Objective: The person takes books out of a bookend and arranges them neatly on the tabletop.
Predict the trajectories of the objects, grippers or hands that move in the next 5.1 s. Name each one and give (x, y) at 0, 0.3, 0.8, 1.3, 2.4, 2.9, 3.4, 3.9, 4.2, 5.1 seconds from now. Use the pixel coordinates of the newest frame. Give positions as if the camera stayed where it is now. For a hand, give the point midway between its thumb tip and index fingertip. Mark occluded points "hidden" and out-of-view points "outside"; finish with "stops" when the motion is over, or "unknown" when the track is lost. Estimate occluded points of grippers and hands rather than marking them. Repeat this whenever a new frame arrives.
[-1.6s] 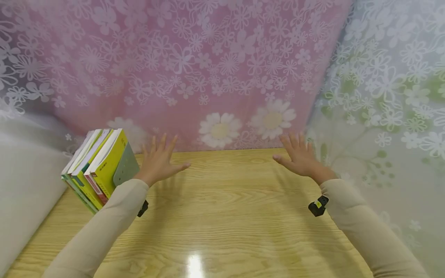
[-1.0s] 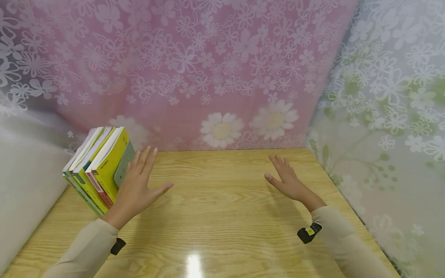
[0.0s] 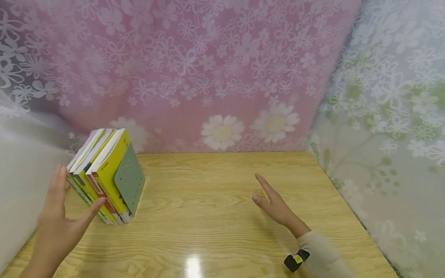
green paperback with cartoon man and girl: (77, 188) (77, 188) (77, 188) (79, 186) (81, 186) (82, 186) (82, 191) (82, 201) (82, 202) (76, 222)
left hand: (90, 186) (65, 183) (81, 186) (86, 187) (90, 192) (91, 191) (91, 193) (87, 201) (91, 199) (71, 224)

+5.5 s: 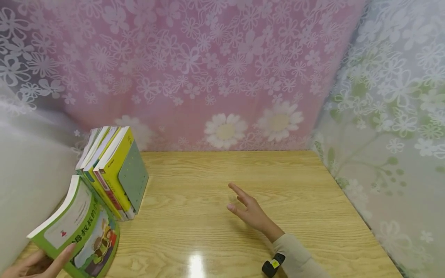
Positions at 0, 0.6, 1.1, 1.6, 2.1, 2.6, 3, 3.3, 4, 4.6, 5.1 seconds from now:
green paperback with cartoon man and girl: (95, 225) (114, 235) (158, 229) (189, 217) (204, 209) (208, 202) (206, 196) (210, 191) (216, 187) (217, 186) (223, 189)
right hand: (233, 194) (233, 195) (230, 201) (224, 209) (226, 212) (231, 208) (229, 204) (232, 198) (236, 195) (236, 193) (243, 196)

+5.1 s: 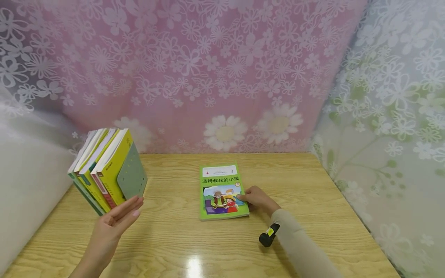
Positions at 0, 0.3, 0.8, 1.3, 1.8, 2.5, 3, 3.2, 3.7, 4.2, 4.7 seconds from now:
left hand: (144, 202) (137, 205) (118, 204) (90, 202) (81, 202) (90, 199) (99, 195) (101, 193) (102, 193) (98, 198) (97, 200)
right hand: (242, 198) (246, 201) (247, 201) (249, 204) (251, 203) (251, 194) (248, 192) (248, 192) stops

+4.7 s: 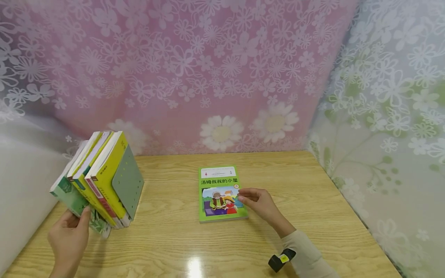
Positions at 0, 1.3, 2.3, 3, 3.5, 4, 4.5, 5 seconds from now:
mint paperback with cat illustration: (76, 198) hidden (100, 234) (168, 217) (192, 204) (197, 201) (199, 198) (210, 186)
right hand: (243, 194) (239, 198) (236, 200) (226, 201) (224, 204) (227, 206) (229, 204) (237, 194)

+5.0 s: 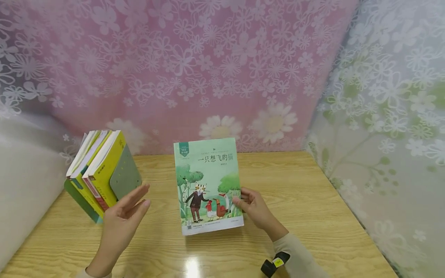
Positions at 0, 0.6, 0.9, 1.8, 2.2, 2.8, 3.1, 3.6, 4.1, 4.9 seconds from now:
mint paperback with cat illustration: (209, 186) (218, 183) (221, 184) (222, 190) stops
left hand: (153, 192) (99, 206) (83, 208) (86, 204) (91, 202) (95, 201) (95, 200) (96, 199) (96, 197) (99, 194)
right hand: (235, 194) (241, 188) (244, 187) (242, 193) (241, 195) (248, 198) (249, 199) (245, 199) (253, 190) (248, 184)

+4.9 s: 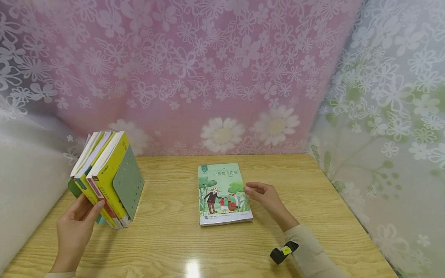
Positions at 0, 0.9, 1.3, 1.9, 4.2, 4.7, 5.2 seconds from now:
yellow mythology paperback: (89, 192) (86, 196) (83, 204) (80, 206) (78, 238) (109, 233) (133, 233)
left hand: (102, 194) (102, 198) (96, 210) (98, 208) (91, 247) (114, 246) (129, 243)
right hand: (250, 186) (240, 190) (236, 191) (233, 191) (231, 195) stops

